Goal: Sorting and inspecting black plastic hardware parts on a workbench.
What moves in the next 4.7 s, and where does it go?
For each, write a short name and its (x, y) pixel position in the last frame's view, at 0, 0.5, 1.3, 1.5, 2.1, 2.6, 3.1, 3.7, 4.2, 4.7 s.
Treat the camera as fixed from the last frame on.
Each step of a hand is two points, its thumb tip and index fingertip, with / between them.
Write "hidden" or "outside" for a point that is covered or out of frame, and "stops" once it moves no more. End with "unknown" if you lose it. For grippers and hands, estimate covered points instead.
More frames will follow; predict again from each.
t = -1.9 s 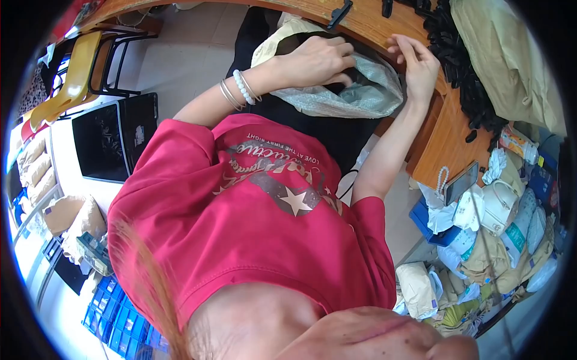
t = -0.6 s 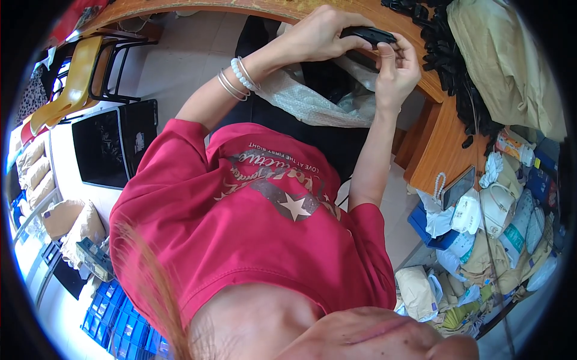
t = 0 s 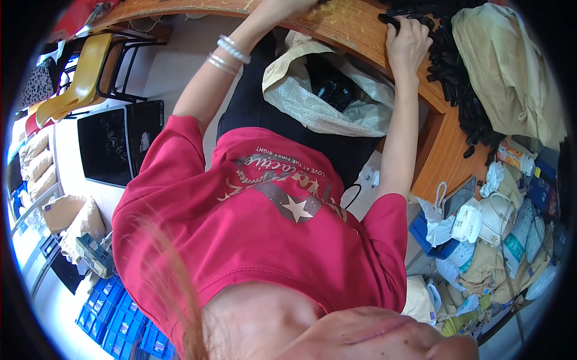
black plastic clip body: hidden (345, 24) (371, 48) (364, 52) hidden hidden hidden hidden hidden hidden
black oval plastic cover: (389, 20) (388, 41) (388, 54) (380, 57) hidden hidden hidden hidden hidden hidden
bunch of black plastic parts: hidden hidden hidden hidden hidden (392, 26) (407, 35) (415, 47) stops
black plastic clip body: hidden hidden hidden hidden hidden hidden hidden hidden (360, 38) (371, 68)
black oval plastic cover: hidden hidden hidden hidden hidden hidden hidden (432, 68) (424, 75) (387, 75)
left hand: outside (361, 17)/(353, 16) (375, 65)/(385, 47) (371, 70)/(373, 57) (334, 15)/outside (347, 24)/outside (384, 66)/(398, 41) (391, 17)/(381, 11) (361, 29)/(362, 34) (361, 69)/(390, 61)
right hand: (391, 24)/(396, 17) (391, 51)/(392, 39) (383, 58)/(395, 47) (381, 57)/(384, 52) (416, 3)/(420, 2) (405, 13)/(407, 5) (415, 37)/(416, 28) (428, 66)/(432, 60) (422, 74)/(431, 71) (391, 81)/(398, 71)

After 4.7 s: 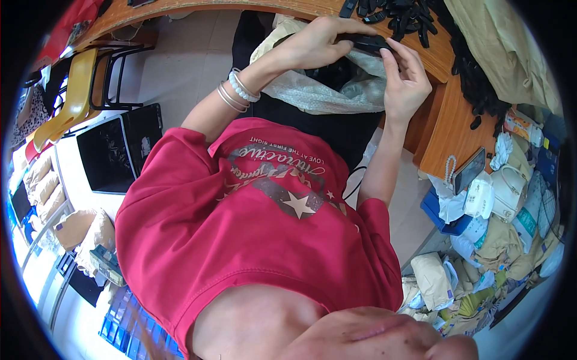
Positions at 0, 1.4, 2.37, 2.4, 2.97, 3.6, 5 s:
black plastic clip body: (348, 7) (348, 7) (353, 38) (356, 38) (363, 40) (355, 42) hidden
left hand: (347, 42)/(376, 30) (329, 6)/(328, 9) (358, 33)/(363, 28) (361, 33)/(364, 30) (350, 45)/(349, 45) (351, 56)/(362, 35) (346, 8)/(349, 4)
right hand: (381, 50)/(387, 39) (390, 33)/(401, 43) (370, 56)/(374, 41) (370, 55)/(374, 41) (377, 60)/(381, 46) (365, 53)/(375, 30) (364, 26)/(360, 17)

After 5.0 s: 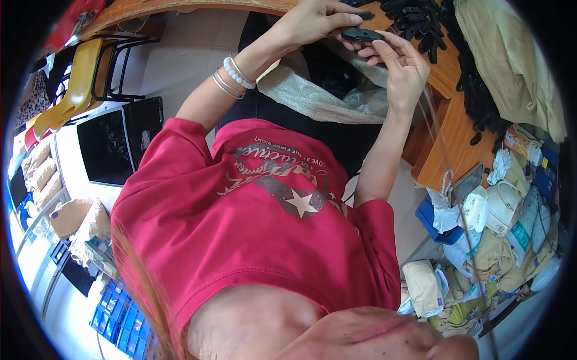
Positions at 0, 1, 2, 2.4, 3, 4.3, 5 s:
black plastic clip body: hidden (289, 13) (365, 41) (360, 44) (352, 52) hidden hidden
black oval plastic cover: hidden (396, 33) (365, 57) (370, 54) (365, 57) hidden hidden
left hand: (362, 20)/(365, 15) outside (363, 26)/(373, 32) (357, 58)/(367, 38) (356, 67)/(354, 45) (367, 40)/(371, 27) outside/(335, 12)
right hand: (378, 40)/(375, 30) (390, 29)/(393, 27) (375, 63)/(379, 47) (371, 57)/(387, 40) (404, 45)/(407, 41) (372, 54)/(378, 41) (412, 40)/(424, 42)

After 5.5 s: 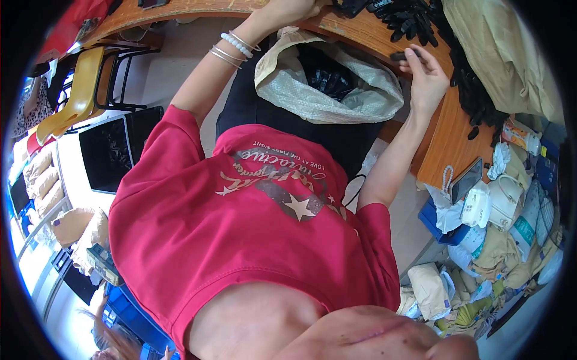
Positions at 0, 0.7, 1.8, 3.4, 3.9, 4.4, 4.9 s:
black plastic clip body: (339, 26) (358, 34) hidden hidden hidden hidden hidden
black oval plastic cover: (404, 56) (367, 44) hidden hidden hidden hidden hidden
black plastic clip body: hidden hidden (353, 10) (362, 41) hidden hidden hidden
black oval plastic cover: hidden hidden (403, 24) (378, 45) hidden hidden hidden
black plastic clip body: hidden hidden hidden hidden (333, 12) (352, 20) (374, 30)
black oval plastic cover: hidden hidden hidden hidden (405, 25) (384, 36) (382, 39)
left hand: (328, 0)/outside (360, 50)/(362, 38) (336, 7)/(338, 4) (363, 52)/(370, 33) outside (378, 20)/(377, 16) (371, 40)/(382, 22)
right hand: (407, 50)/(409, 45) (369, 51)/(375, 40) (405, 29)/(400, 13) (372, 47)/(381, 34) (404, 20)/(409, 15) (395, 41)/(393, 32) (377, 42)/(393, 28)

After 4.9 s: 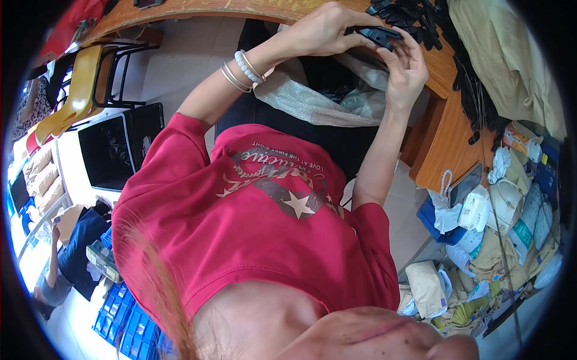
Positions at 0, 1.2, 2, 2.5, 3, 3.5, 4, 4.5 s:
black plastic clip body: hidden (349, 4) (369, 25) (357, 33) hidden hidden hidden hidden
black oval plastic cover: hidden (392, 32) (371, 36) (373, 37) hidden hidden hidden hidden
black plastic clip body: hidden hidden hidden hidden hidden (364, 13) (365, 28) (348, 65)
black oval plastic cover: hidden hidden hidden hidden (389, 31) (381, 35) (370, 37) hidden
left hand: (371, 42)/(384, 23) (347, 2)/(337, 2) (363, 38)/(367, 32) (362, 46)/(368, 28) (363, 4)/outside (367, 14)/(366, 12) (366, 44)/(380, 18) (360, 76)/(357, 57)
right hand: (378, 43)/(395, 28) (392, 37)/(399, 27) (371, 42)/(373, 31) (372, 41)/(378, 29) (385, 30)/(396, 29) (392, 35)/(392, 24) (380, 41)/(396, 30) (385, 21)/(383, 13)

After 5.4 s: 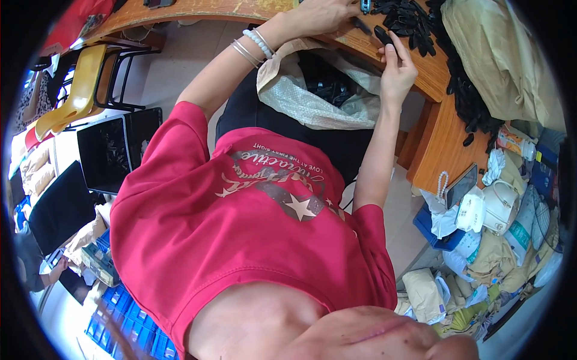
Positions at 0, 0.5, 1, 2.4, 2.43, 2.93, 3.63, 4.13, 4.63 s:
black plastic clip body: (361, 24) (371, 34) (358, 30) hidden hidden hidden hidden hidden hidden
black plastic clip body: hidden hidden hidden (361, 30) (365, 32) (368, 45) hidden hidden hidden
black oval plastic cover: hidden hidden hidden (393, 45) (382, 43) (374, 54) hidden hidden hidden
black plastic clip body: hidden hidden hidden hidden hidden hidden hidden (378, 37) (371, 47)
black oval plastic cover: hidden hidden hidden hidden hidden hidden (399, 39) (375, 48) (381, 55)
left hand: (347, 20)/(356, 11) (367, 45)/(371, 35) (371, 39)/(371, 25) (359, 19)/(366, 28) (364, 25)/(372, 32) (360, 56)/(371, 36) (338, 6)/outside (375, 34)/(376, 27) (370, 56)/(376, 39)
right hand: (386, 45)/(388, 33) (375, 49)/(380, 40) (379, 39)/(383, 29) (407, 46)/(407, 37) (397, 47)/(395, 36) (374, 57)/(388, 38) (393, 31)/(396, 26) (375, 53)/(379, 40) (376, 58)/(392, 42)

